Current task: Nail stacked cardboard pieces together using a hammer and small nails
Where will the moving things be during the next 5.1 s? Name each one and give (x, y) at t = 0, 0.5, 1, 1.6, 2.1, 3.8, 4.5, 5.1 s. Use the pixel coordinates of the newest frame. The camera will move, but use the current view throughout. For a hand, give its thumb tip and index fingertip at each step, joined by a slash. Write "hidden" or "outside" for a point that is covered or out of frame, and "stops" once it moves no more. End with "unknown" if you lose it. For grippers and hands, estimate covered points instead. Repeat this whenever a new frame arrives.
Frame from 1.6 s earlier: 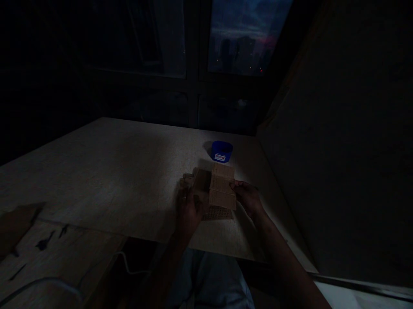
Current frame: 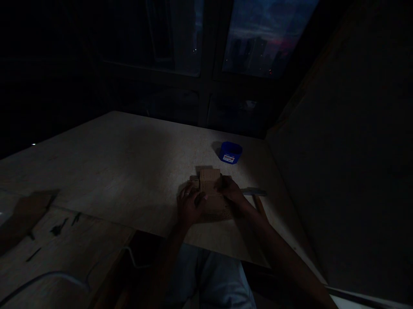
brown corrugated cardboard piece: (210, 187) (209, 190) (210, 192) (213, 197) stops
wooden-handled hammer: (260, 208) (260, 208) (260, 208) (260, 208) hidden (247, 212) (256, 204) (248, 194)
small dark nail: hidden hidden hidden hidden hidden (54, 234) (215, 173) (222, 180)
left hand: (204, 197)/(201, 192) (205, 200)/(206, 188) (206, 200)/(208, 192) (205, 198)/(204, 186) (209, 206)/(209, 195) (41, 240)/(52, 236) (217, 173)/(218, 177) (219, 182)/(227, 181)
right hand: (215, 189)/(216, 178) (208, 194)/(205, 182) (206, 193)/(206, 181) (237, 190)/(235, 181) unknown

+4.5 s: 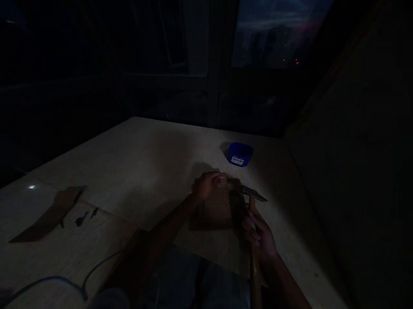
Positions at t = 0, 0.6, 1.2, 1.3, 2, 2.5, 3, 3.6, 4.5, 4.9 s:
wooden-handled hammer: (253, 219) (247, 200) (246, 204) (244, 206) (237, 212) (233, 217) (225, 220) (224, 221) (217, 200) (212, 197)
small dark nail: (221, 176) (229, 184) (223, 186) (223, 189) (224, 191) (222, 190) (224, 190) stops
left hand: (222, 176)/(224, 180) (225, 186)/(234, 185) (220, 185)/(223, 183) (221, 189)/(223, 186) (223, 191)/(223, 181) (221, 188)/(221, 189) (221, 190)/(225, 187) (225, 192)/(228, 191) (226, 199)/(229, 189) (226, 199)/(228, 189)
right hand: (249, 213)/(247, 209) (242, 212)/(241, 208) (233, 212)/(238, 209) (231, 213)/(237, 210) (228, 211)/(233, 208) (226, 213)/(233, 213) (226, 215)/(233, 214) (227, 224)/(235, 217) (241, 209)/(239, 202) (237, 206)/(234, 201)

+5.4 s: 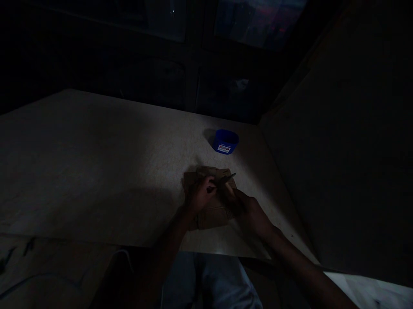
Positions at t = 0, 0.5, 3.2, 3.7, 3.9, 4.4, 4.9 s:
wooden-handled hammer: (237, 203) (241, 202) (249, 219) (259, 214) (258, 212) (240, 203) (236, 205)
small dark nail: hidden hidden hidden (16, 246) (160, 193) (215, 183) (216, 185)
right hand: (231, 197)/(225, 193) (231, 195)/(225, 189) (242, 224)/(238, 209) (255, 218)/(246, 205) (253, 212)/(245, 207) (238, 194)/(230, 199) (233, 197)/(229, 198)

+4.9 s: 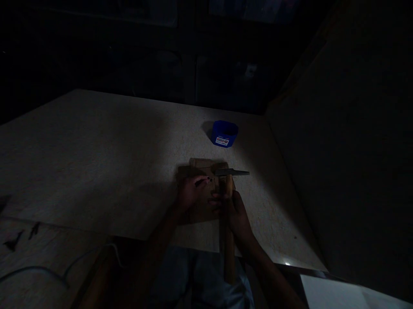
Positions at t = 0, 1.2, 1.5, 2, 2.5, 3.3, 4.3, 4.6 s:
wooden-handled hammer: (229, 202) (228, 202) (228, 202) (229, 203) (241, 194) (230, 197) (223, 199) (225, 201)
right hand: (226, 193)/(223, 193) (226, 192)/(223, 191) (225, 192)/(224, 192) (225, 193)/(224, 193) (235, 197)/(230, 188) (227, 196)/(221, 190) (220, 194)/(216, 194) (221, 195)/(217, 195)

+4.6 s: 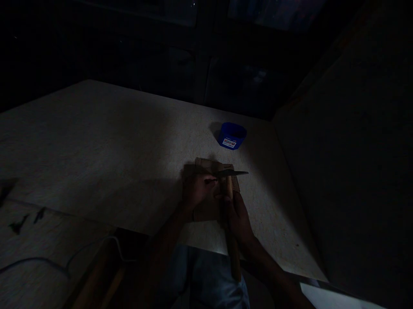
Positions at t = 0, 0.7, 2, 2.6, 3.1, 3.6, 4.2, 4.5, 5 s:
wooden-handled hammer: (230, 202) (238, 199) (239, 209) (252, 226) (239, 228) (247, 233) (258, 238) (239, 212) (232, 205)
small dark nail: hidden hidden hidden hidden hidden (29, 220) (193, 177) (210, 176) (213, 180)
left hand: (215, 181)/(218, 179) (215, 184)/(216, 176) (216, 189)/(216, 173) (159, 185)/(156, 171) (37, 224)/(28, 219) (21, 231)/(31, 223) (196, 181)/(194, 180) (209, 178)/(208, 177) (211, 181)/(214, 181)
right hand: (227, 196)/(221, 196) (235, 196)/(229, 195) (236, 206)/(232, 209) (247, 221)/(244, 227) (230, 234)/(231, 228) unknown

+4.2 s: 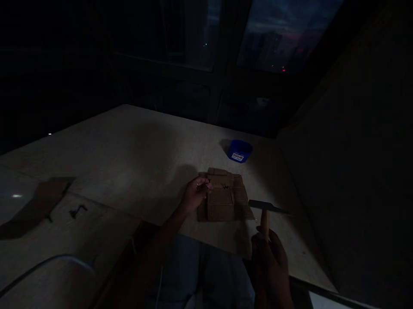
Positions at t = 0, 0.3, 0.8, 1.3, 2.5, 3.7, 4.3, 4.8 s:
wooden-handled hammer: (265, 235) (247, 213) (241, 209) (240, 208) hidden (245, 196) (239, 200) (238, 200)
small dark nail: (209, 182) (222, 183) (224, 187) (225, 187) (225, 187) (222, 187) stops
left hand: (212, 184)/(209, 185) (221, 184)/(220, 184) (222, 188)/(225, 188) (221, 186)/(224, 188) (221, 188)/(223, 189) (221, 189)/(224, 190) (220, 190)/(221, 194) (220, 190)/(222, 193)
right hand: (259, 231)/(256, 232) (244, 207)/(239, 207) (237, 202)/(232, 200) (237, 202)/(234, 199) unknown

